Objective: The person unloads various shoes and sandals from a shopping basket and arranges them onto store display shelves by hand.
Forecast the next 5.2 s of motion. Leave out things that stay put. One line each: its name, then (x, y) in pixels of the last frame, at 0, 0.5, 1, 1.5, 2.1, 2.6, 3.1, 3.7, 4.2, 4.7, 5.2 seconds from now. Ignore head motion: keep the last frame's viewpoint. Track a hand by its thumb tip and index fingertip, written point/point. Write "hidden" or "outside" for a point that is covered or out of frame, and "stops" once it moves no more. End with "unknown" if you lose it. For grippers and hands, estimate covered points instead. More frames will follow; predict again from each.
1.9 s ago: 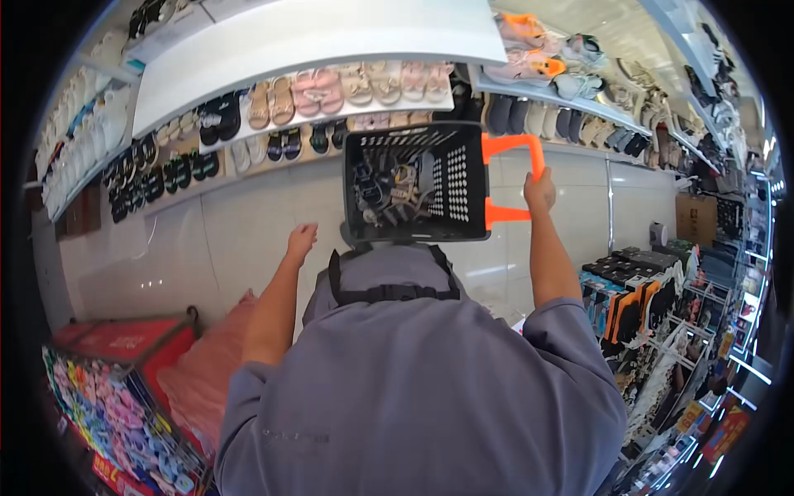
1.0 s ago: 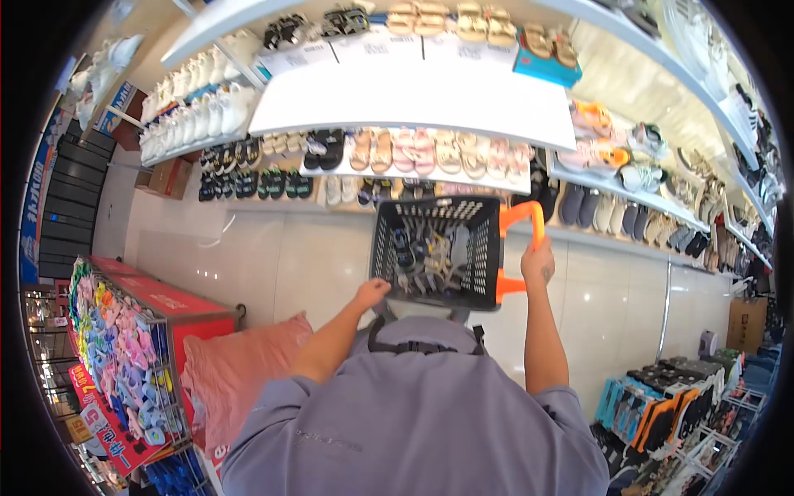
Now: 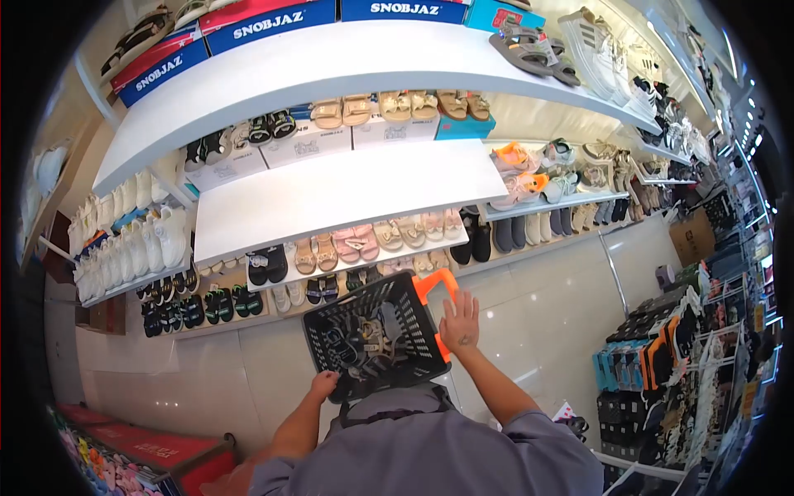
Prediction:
beige sandal with yellow accents: (373, 336) (373, 336) (373, 336) (373, 336) (373, 336) (359, 329) (369, 327) (360, 325) (334, 327) (317, 308) (321, 300)
black AIR sandal with blue accents: (337, 347) (337, 347) (337, 347) (337, 347) (337, 347) (336, 344) (338, 348) (343, 342) (349, 321) (361, 283) (366, 269)
left hand: (339, 373)/(339, 377) (355, 372)/(350, 376) (369, 386)/(364, 388) (345, 367)/(343, 370) (360, 366)/(360, 370) (344, 354)/(341, 351) (339, 352)/(335, 346) (349, 355)/(352, 355) (338, 315)/(362, 323) (290, 284)/(330, 281) (289, 287)/(330, 272)
right hand: (445, 320)/(449, 300) (410, 376)/(412, 367) (411, 369)/(413, 364) (380, 368)/(382, 365) (372, 345)/(370, 340) (374, 354)/(374, 351) (382, 349)/(384, 348) (384, 343)/(393, 351) (367, 318)/(377, 332) (355, 324)/(363, 300) (338, 347)/(359, 288)

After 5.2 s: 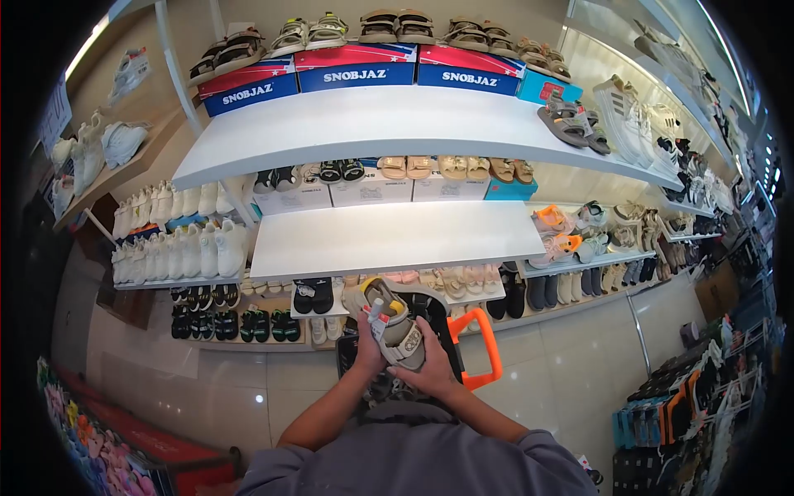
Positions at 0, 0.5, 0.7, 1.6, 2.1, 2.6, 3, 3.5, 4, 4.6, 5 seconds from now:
beige sandal with yellow accents: (391, 322) (394, 315) (403, 266) (327, 102) stops
black AIR sandal with blue accents: (424, 305) (425, 311) (373, 308) (337, 341) (316, 320) (368, 309) (392, 301) (385, 309) (352, 309) (373, 271) (408, 166)
left hand: (355, 311)/(392, 304) (357, 306)/(390, 300) (356, 307)/(383, 306) (337, 338)/(332, 332) (316, 317)/(307, 308) (350, 305)/(345, 287) (378, 309)/(370, 284) (375, 317)/(367, 296) (347, 317)/(338, 305) (365, 319)/(346, 279) (391, 227)/(373, 180)
right hand: (394, 368)/(421, 318) (393, 362)/(421, 310) (402, 322)/(437, 268) (306, 137)/(354, 101) (332, 217)/(363, 178) (396, 333)/(398, 307) (417, 329)/(416, 305) (414, 336)/(414, 309) (390, 339)/(390, 312) (393, 323)/(398, 291) (416, 233)/(443, 191)

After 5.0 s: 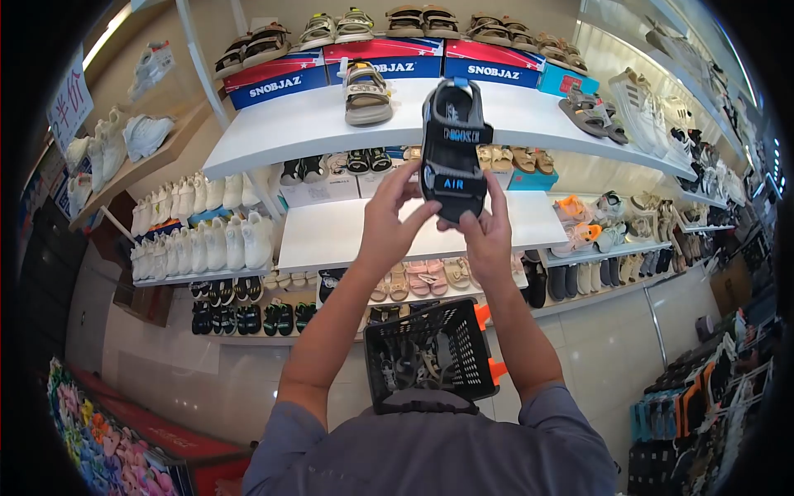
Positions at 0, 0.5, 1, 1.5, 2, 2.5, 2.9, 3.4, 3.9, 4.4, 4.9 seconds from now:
black AIR sandal with blue accents: (454, 151) (437, 102) (438, 99) (435, 98) (425, 95) (417, 90) stops
left hand: (436, 209)/(418, 164) (434, 123)/(414, 113) (433, 128)/(415, 117) (433, 125)/(415, 113) (387, 111)/(351, 79) (383, 117)/(354, 83) (382, 118)/(354, 85) (384, 123)/(348, 83) (396, 398)/(387, 390) (404, 394)/(399, 394) (408, 395)/(404, 398)
right hand: (462, 213)/(482, 176) (460, 120)/(464, 112) (455, 127)/(462, 117) (452, 125)/(460, 113) (419, 128)/(443, 92) (408, 120)/(430, 85) (409, 120)/(430, 86) (421, 142)/(443, 101) (444, 394)/(445, 376) (448, 394)/(451, 389) (442, 385)/(446, 382)

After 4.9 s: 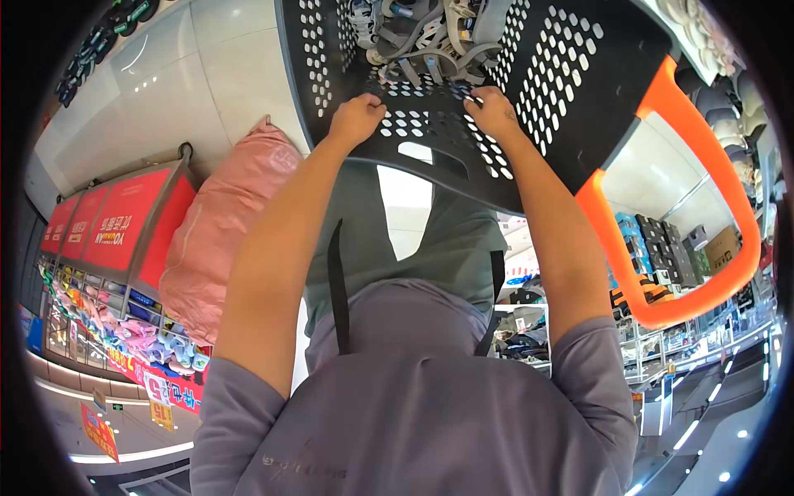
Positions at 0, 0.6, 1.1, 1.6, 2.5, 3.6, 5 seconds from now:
gray sandal with blue tabs: (459, 64) (459, 64) (487, 86) (526, 176) outside hidden hidden
gray sandal with blue tabs and price tag: (407, 69) (407, 69) (423, 77) (343, 95) (444, 430) (622, 447) (610, 479)
left hand: (386, 107)/(379, 103) (423, 88)/(415, 82) (409, 83)/(415, 76) (435, 205)/(408, 133) unknown
right hand: (466, 102)/(474, 93) (472, 73)/(479, 64) (498, 90)/(495, 73) (611, 249)/(602, 196) outside unknown

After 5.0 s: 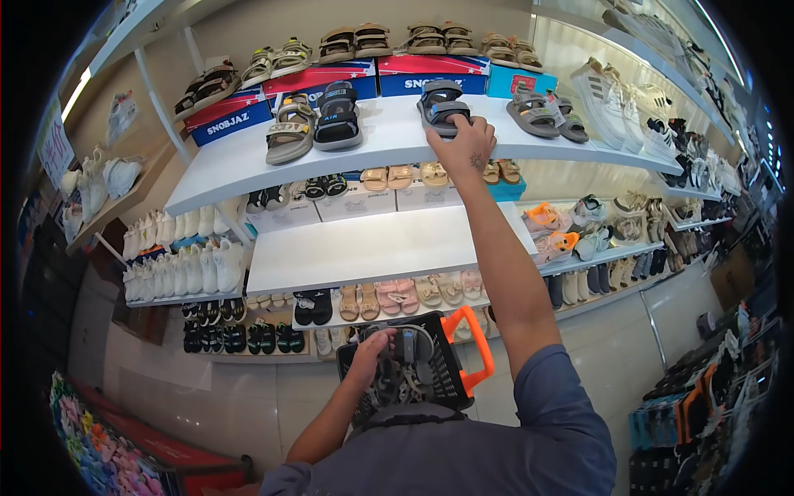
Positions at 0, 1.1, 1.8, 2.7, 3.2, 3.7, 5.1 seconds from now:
gray sandal with blue tabs: (443, 109) hidden hidden hidden hidden (449, 136) (456, 110)
gray sandal with blue tabs and price tag: (407, 351) (393, 307) (402, 300) (429, 282) (445, 276) (456, 264) (497, 114)
left hand: (383, 336)/(394, 332) (383, 312)/(380, 287) (390, 317)/(392, 291) (414, 326)/(410, 304) (424, 318)/(423, 296) (433, 307)/(432, 283) (456, 127)/(439, 94)
right hand: (431, 133)/(450, 122) (424, 323)/(422, 310) (433, 327)/(429, 317) (441, 323)/(438, 313) (452, 319)/(450, 309) (463, 309)/(461, 298) (501, 131)/(527, 112)

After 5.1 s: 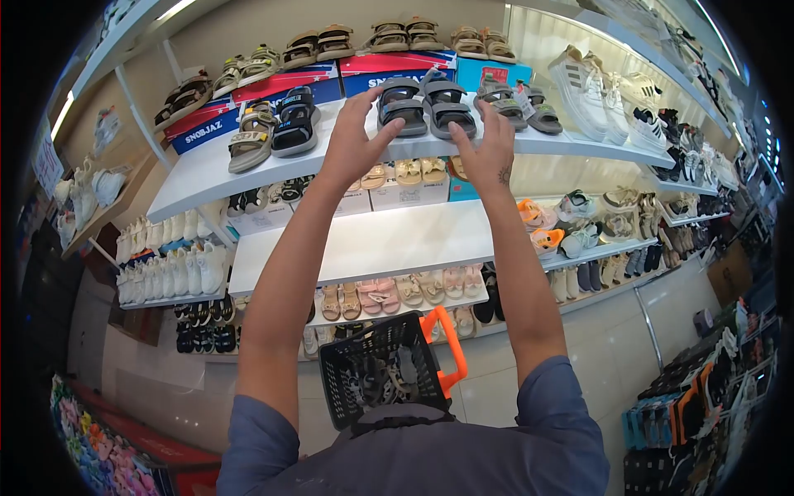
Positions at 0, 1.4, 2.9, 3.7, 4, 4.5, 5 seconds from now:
second black AIR sandal with gray sole: hidden hidden (406, 363) (406, 363) (406, 363) (406, 361) (374, 382)
left hand: (401, 126)/(384, 93) (393, 115)/(390, 99) (325, 407)/(326, 408) (359, 415)/(360, 415) (366, 414)/(367, 413) (367, 414)/(367, 412) (353, 398)/(356, 401)
right hand: (453, 126)/(483, 104) (435, 125)/(453, 102) (361, 412)/(369, 408) (390, 396)/(391, 393) (390, 382)/(392, 378) (404, 378)/(403, 373) (378, 395)/(378, 386)

